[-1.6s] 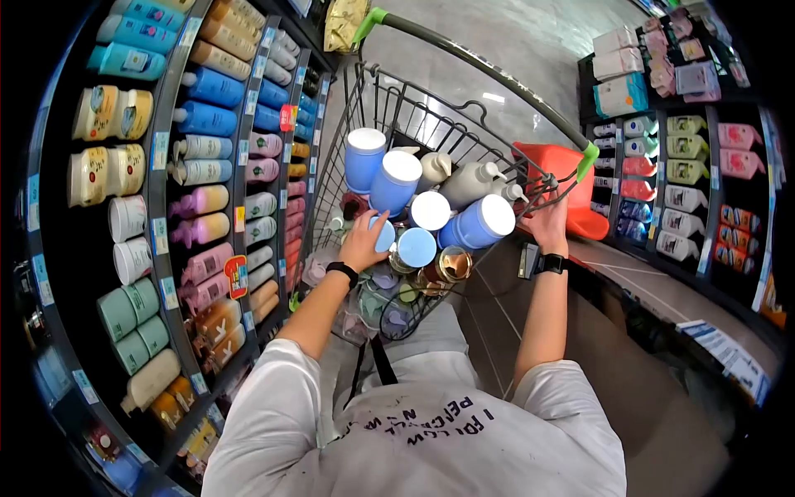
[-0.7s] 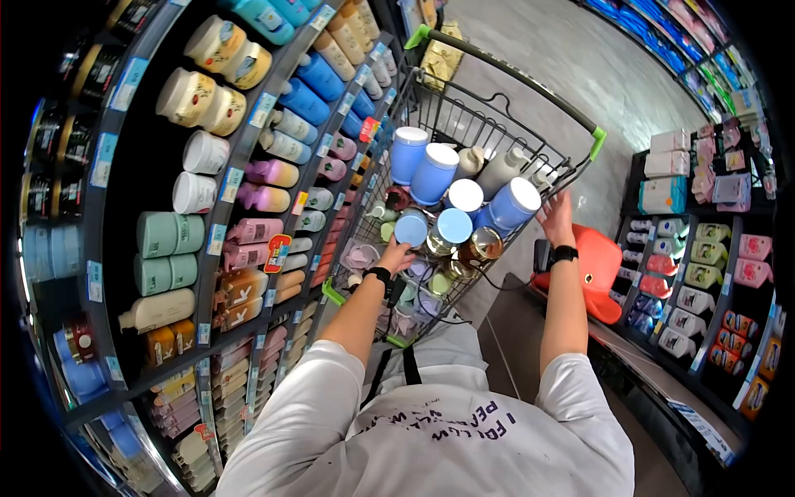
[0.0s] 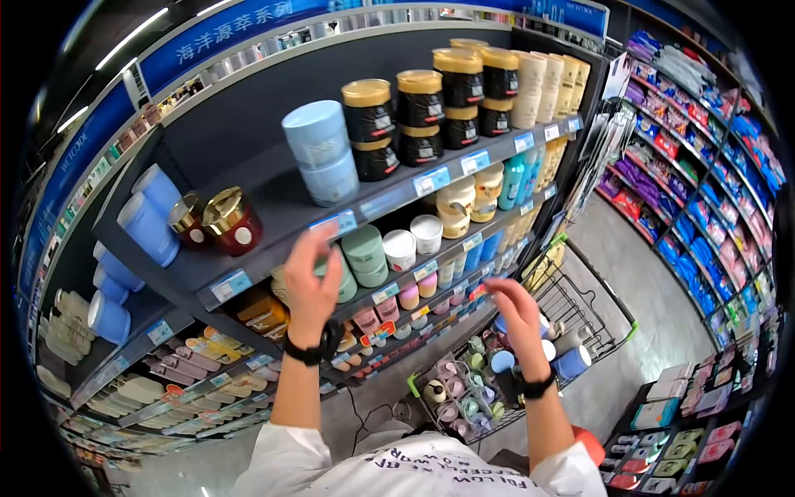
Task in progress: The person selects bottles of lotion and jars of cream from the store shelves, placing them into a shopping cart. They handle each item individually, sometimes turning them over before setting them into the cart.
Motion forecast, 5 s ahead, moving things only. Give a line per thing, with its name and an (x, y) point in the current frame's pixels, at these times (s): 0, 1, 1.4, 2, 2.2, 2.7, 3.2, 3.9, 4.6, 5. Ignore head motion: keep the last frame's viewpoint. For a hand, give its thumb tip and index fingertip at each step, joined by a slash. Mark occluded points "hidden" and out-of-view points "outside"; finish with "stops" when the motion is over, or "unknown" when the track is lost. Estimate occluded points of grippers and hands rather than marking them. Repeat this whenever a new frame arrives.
light blue cream jar: hidden hidden (522, 357) (519, 359) (518, 359) (515, 360) (507, 361) hidden hidden (505, 360)
light blue cream jar: (316, 132) (468, 314) (502, 368) (516, 357) (516, 360) (523, 348) stops
small black jar with gold lid: (369, 109) (369, 109) (369, 109) (369, 109) (369, 109) (369, 109) (369, 109) (369, 109) (364, 88) (487, 360)
left hand: (340, 250)/(334, 225) (462, 335)/(457, 297) (503, 371)/(501, 347) (523, 348)/(522, 342) (523, 350)/(521, 346) (527, 342)/(520, 340) (507, 343)/(502, 349) (393, 222)/(398, 202) (396, 107)/(348, 67) (478, 374)/(497, 342)
right hand: (498, 295)/(491, 281) (470, 342)/(495, 301) (501, 387)/(504, 379) (512, 367)/(500, 361) (515, 369)/(501, 364) (514, 366)/(505, 365) (502, 371)/(501, 375) (492, 249)/(482, 237) (387, 164)/(403, 112) (501, 345)/(489, 337)

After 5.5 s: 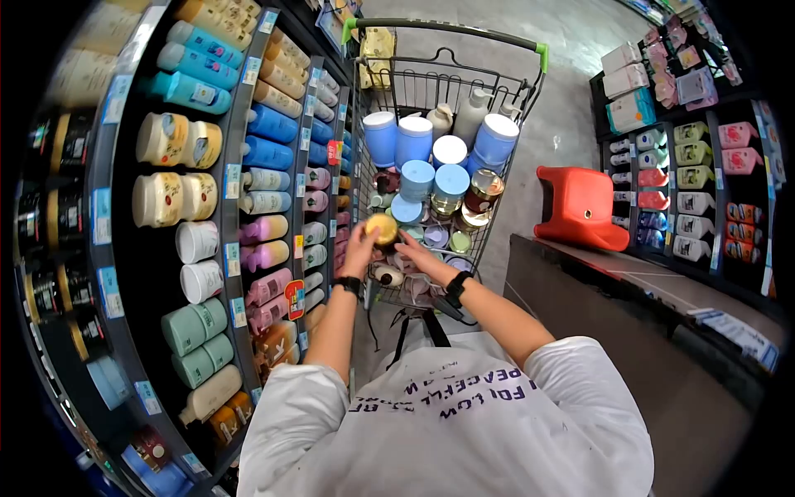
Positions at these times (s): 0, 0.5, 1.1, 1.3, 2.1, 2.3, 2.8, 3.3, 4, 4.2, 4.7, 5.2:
small black jar with gold lid: (381, 230) (374, 185) (373, 220) stops
small black jar with gold lid: (43, 292) (43, 292) (43, 292) (43, 292) (39, 298) hidden (390, 234) (381, 167) stops
left hand: (376, 226)/(373, 220) (368, 178)/(364, 181) (370, 214)/(367, 206) (316, 240)/(316, 228) unknown
right hand: (396, 244)/(400, 230) (372, 205)/(384, 186) (399, 242)/(393, 240) (362, 241)/(354, 239) (67, 346)/(41, 296) (79, 387)/(41, 341) (388, 249)/(387, 213) (385, 195)/(390, 170) (389, 224)/(385, 217) (354, 240)/(347, 235) (125, 371)/(103, 353) (124, 379)/(100, 361)

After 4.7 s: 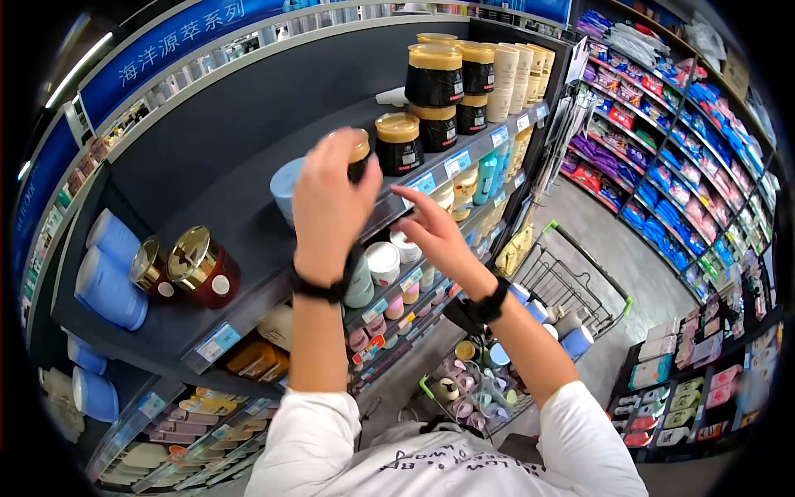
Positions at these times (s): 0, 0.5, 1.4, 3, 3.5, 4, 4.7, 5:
wire shopping cart with green corners: (528, 329) (528, 329) (528, 329) (528, 329) (528, 329) (514, 327) (522, 314) (546, 311)
small black jar with gold lid: (354, 153) (351, 158) (504, 295) (535, 372) stops
left hand: (372, 163)/(360, 140) (371, 159)/(333, 132) (504, 311)/(524, 268) (475, 441)/(468, 436) (462, 442)/(457, 437) (475, 392)/(470, 392) (490, 147)/(481, 132) (458, 72)/(394, 44)
right hand: (404, 224)/(396, 192) (378, 223)/(371, 185) (528, 338)/(533, 300) (566, 388)/(567, 389) (587, 358)/(585, 358) (583, 337)/(580, 341) (582, 321)/(586, 324) (564, 217)/(555, 206)

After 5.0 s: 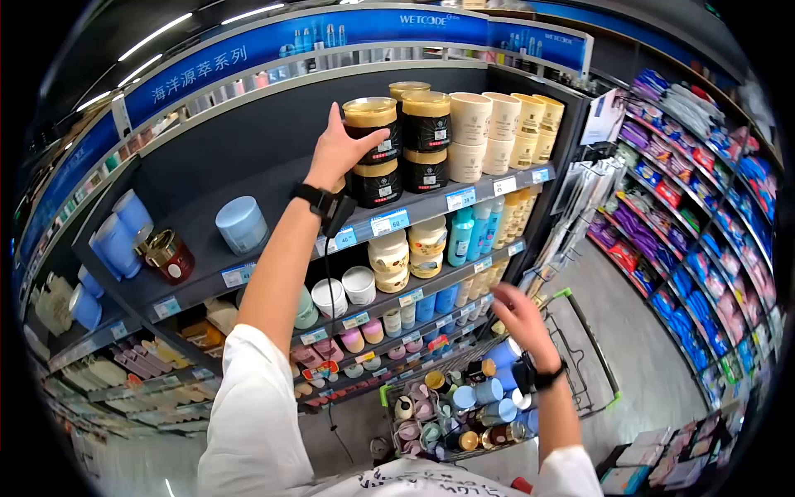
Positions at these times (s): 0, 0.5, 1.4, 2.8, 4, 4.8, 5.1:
large black jar with gold lid: (371, 128) (368, 123) (489, 442) (472, 435) (472, 420) stops
cream tub with peach lid: (470, 118) hidden hidden hidden (475, 120) (537, 242) (482, 380)
left hand: (382, 129)/(333, 100) (387, 129)/(357, 110) (479, 446)/(499, 426) (458, 442)/(473, 417) (487, 115)/(474, 90) (517, 248)/(541, 211) (471, 395)/(491, 372)
right hand: (496, 302)/(494, 287) (382, 156)/(379, 125) (478, 451)/(501, 439) (472, 462)/(477, 456) (488, 176)/(488, 154) (541, 260)/(537, 232) (482, 385)/(481, 378)

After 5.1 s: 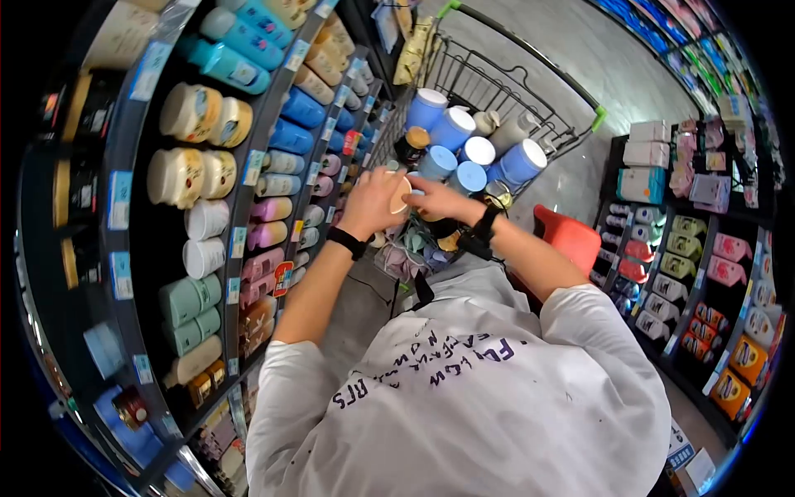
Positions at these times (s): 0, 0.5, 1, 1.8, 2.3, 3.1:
wire shopping cart with green corners: (470, 162) (470, 162) (470, 162) (470, 162) (470, 162) (443, 167)
large black jar with gold lid: (433, 213) (430, 206) (446, 225) (451, 244) stops
cream tub with peach lid: (396, 194) (407, 183) (417, 208) (426, 212) stops
left hand: (401, 213)/(402, 168) (410, 199)/(404, 166) (424, 223)/(411, 190) (415, 212)/(404, 212) (392, 248)/(395, 241) (338, 247)/(346, 246)
right hand: (403, 195)/(399, 180) (432, 218)/(426, 196) (455, 239)/(435, 211) (465, 251)/(431, 228) (455, 250)/(428, 239) (450, 242)/(439, 223)

